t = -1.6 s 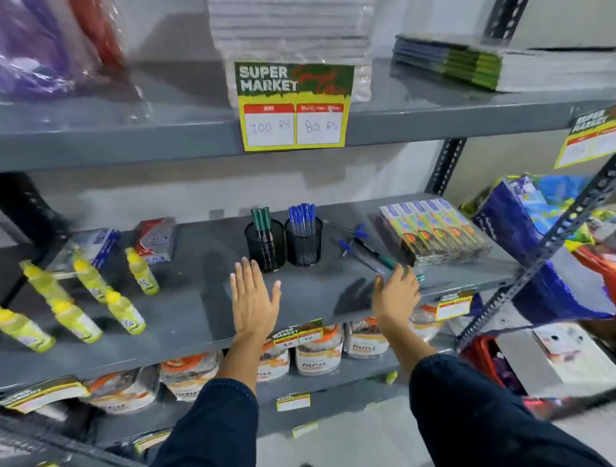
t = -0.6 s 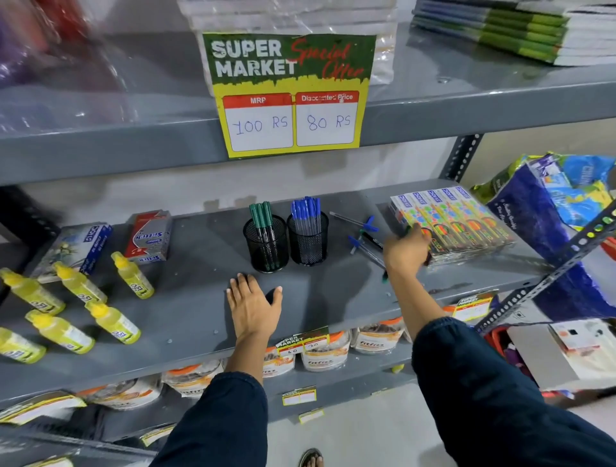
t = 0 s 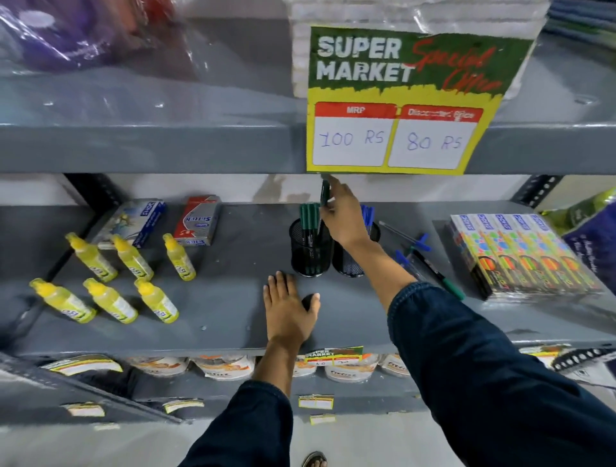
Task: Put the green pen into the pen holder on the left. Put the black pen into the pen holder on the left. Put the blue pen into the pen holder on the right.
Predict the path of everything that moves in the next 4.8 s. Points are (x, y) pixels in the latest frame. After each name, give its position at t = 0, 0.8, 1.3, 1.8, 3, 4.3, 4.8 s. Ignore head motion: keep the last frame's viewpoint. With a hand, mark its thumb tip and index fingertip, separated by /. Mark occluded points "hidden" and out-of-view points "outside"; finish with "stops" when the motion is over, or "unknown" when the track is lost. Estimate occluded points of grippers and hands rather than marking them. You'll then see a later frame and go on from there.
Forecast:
green pen: (324, 200) (314, 223) hidden hidden hidden hidden hidden
black pen with green cap: (438, 274) (438, 274) (437, 276) (440, 265) (304, 221) hidden hidden
blue pen: (408, 267) (408, 267) (408, 267) (408, 267) (408, 267) (411, 217) (368, 227)
right hand: (328, 205)/(323, 176) (388, 213)/(389, 196) (460, 301)/(464, 294) (467, 277)/(467, 264) (315, 202)/(307, 194) (408, 222)/(434, 178) (372, 226)/(373, 195)

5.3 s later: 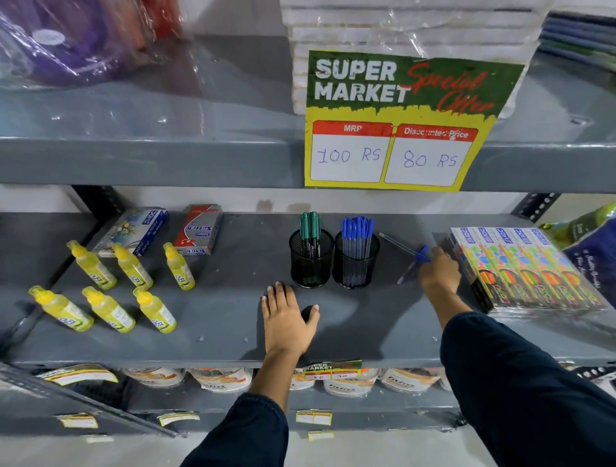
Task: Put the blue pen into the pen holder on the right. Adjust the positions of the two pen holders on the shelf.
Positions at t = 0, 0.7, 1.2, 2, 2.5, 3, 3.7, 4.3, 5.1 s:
blue pen: (404, 247) (405, 230) (382, 218) hidden hidden hidden hidden hidden hidden
blue pen: (412, 266) (412, 266) (412, 266) (414, 263) (397, 288) (392, 219) (368, 235) hidden hidden
black mesh holder with green pens: (311, 258) (311, 258) (311, 258) (311, 258) (311, 258) (311, 258) (311, 258) (313, 258) (320, 304)
black mesh holder with blue pens: (355, 260) (355, 260) (355, 260) (355, 260) (355, 260) (355, 260) (355, 260) (355, 262) (375, 322)
left hand: (314, 302)/(285, 281) (314, 302)/(286, 282) (312, 302)/(285, 281) (314, 302)/(285, 281) (313, 303)/(285, 282) (312, 302)/(284, 281) (314, 302)/(284, 280) (328, 266)/(287, 229) (334, 317)/(299, 275)
right hand: (432, 266)/(433, 252) (425, 224)/(423, 214) (387, 196)/(380, 194) (400, 268)/(405, 268) (397, 279)/(403, 270) (396, 204)/(404, 188) (368, 230)/(377, 204) (347, 267)/(374, 230) (364, 321)/(390, 275)

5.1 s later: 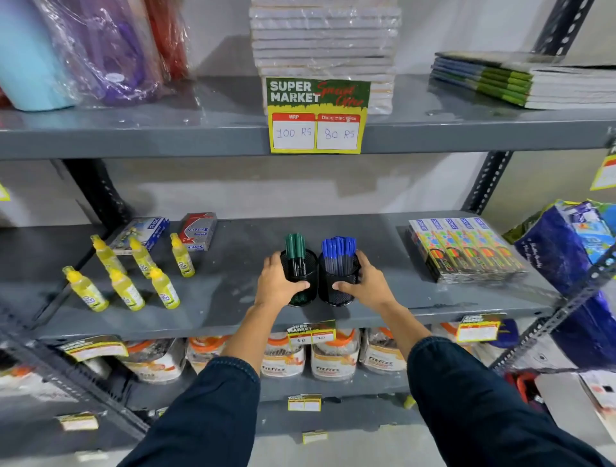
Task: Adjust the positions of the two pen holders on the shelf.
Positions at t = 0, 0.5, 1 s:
black mesh holder with green pens: (299, 277) (301, 291) (302, 291)
left hand: (310, 282)/(281, 252) (311, 295)/(279, 263) (310, 302)/(270, 257)
right hand: (333, 284)/(353, 249) (336, 297)/(358, 259) (333, 297)/(366, 254)

